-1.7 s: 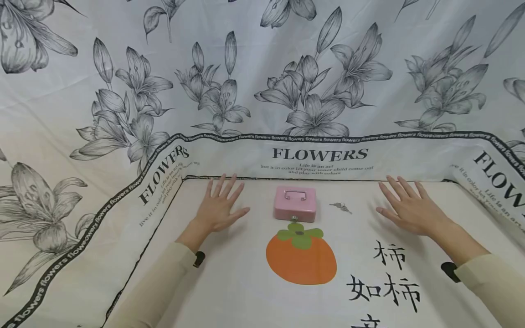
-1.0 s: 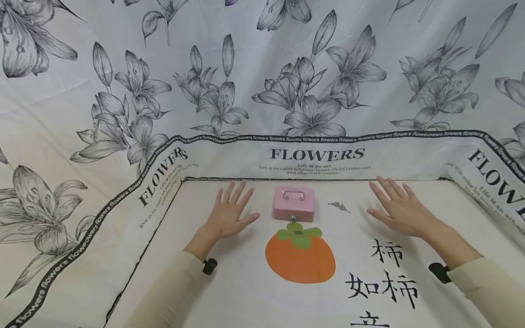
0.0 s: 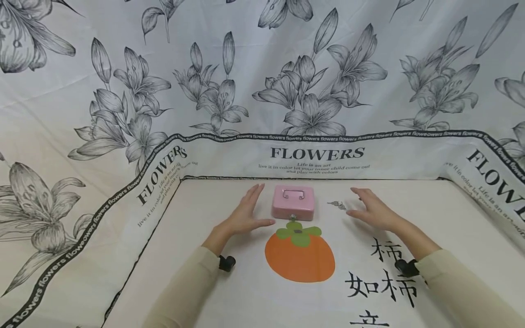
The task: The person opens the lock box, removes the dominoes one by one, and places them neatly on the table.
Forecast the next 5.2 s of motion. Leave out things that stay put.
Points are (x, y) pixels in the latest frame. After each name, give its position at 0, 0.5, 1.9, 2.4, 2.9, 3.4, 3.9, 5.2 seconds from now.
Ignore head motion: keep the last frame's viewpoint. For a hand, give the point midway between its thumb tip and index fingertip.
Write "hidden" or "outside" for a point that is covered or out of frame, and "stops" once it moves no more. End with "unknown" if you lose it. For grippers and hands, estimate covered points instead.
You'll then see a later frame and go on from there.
small silver keys: (337, 205) (337, 205) (336, 204) (336, 204) (337, 204) (337, 200) (338, 201) (328, 211)
left hand: (278, 202) (285, 203) (289, 201) stops
right hand: (356, 199) (347, 201) (343, 203) (345, 204) (344, 205) (343, 202) (345, 203) (336, 214)

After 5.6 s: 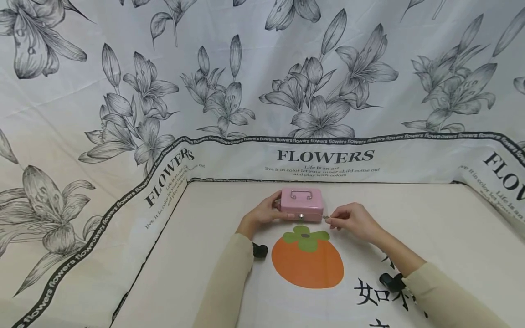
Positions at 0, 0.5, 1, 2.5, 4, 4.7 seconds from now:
small silver keys: (328, 220) (318, 223) (309, 225) (303, 224) stops
right hand: (336, 222) (325, 226) (318, 227) (310, 227) stops

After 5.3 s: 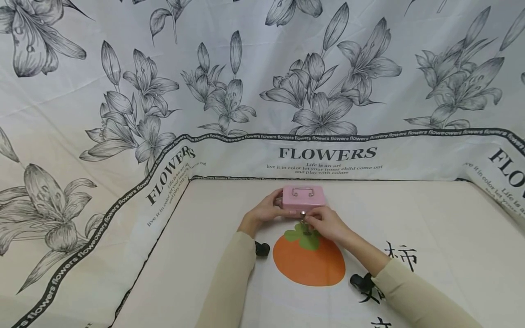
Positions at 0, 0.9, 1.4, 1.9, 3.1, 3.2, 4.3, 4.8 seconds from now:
right hand: (312, 219) (314, 221) (326, 214) (329, 200) (325, 202) (325, 202) (323, 196) (324, 189)

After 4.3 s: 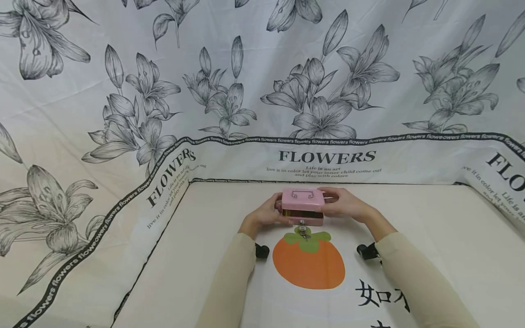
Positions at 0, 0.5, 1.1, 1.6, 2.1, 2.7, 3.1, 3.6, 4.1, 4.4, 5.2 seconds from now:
right hand: (323, 199) (324, 192) (324, 182) (326, 178) (326, 179) (326, 179) (329, 185) (325, 196) (315, 204) (306, 207) (298, 210)

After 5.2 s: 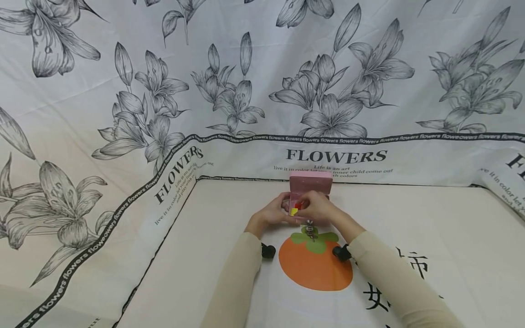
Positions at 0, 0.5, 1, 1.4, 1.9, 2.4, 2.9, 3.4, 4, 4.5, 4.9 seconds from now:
yellow domino: (294, 211) (294, 211) (294, 211) (295, 210) (294, 209) (295, 207) (301, 203) (310, 202) (319, 202) (328, 203) (338, 202)
right hand: (305, 210) (303, 212) (301, 212) (301, 213) (302, 212) (301, 210) (308, 204) (315, 204) (324, 204) (333, 204) (342, 203)

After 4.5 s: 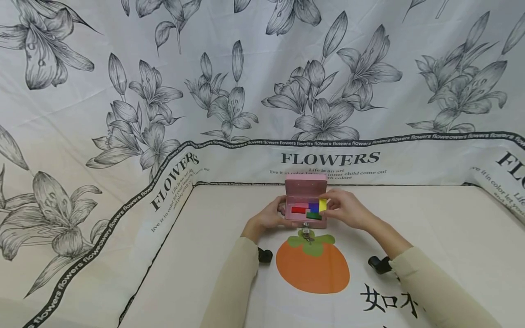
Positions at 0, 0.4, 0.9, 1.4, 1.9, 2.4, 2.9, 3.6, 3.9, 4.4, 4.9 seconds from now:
yellow domino: (322, 205) (332, 204) (340, 206) (339, 210) (338, 212) stops
right hand: (328, 206) (336, 205) (344, 207) (343, 212) (343, 212) (342, 213) (342, 214) (346, 213) (347, 211) (340, 208) (326, 208)

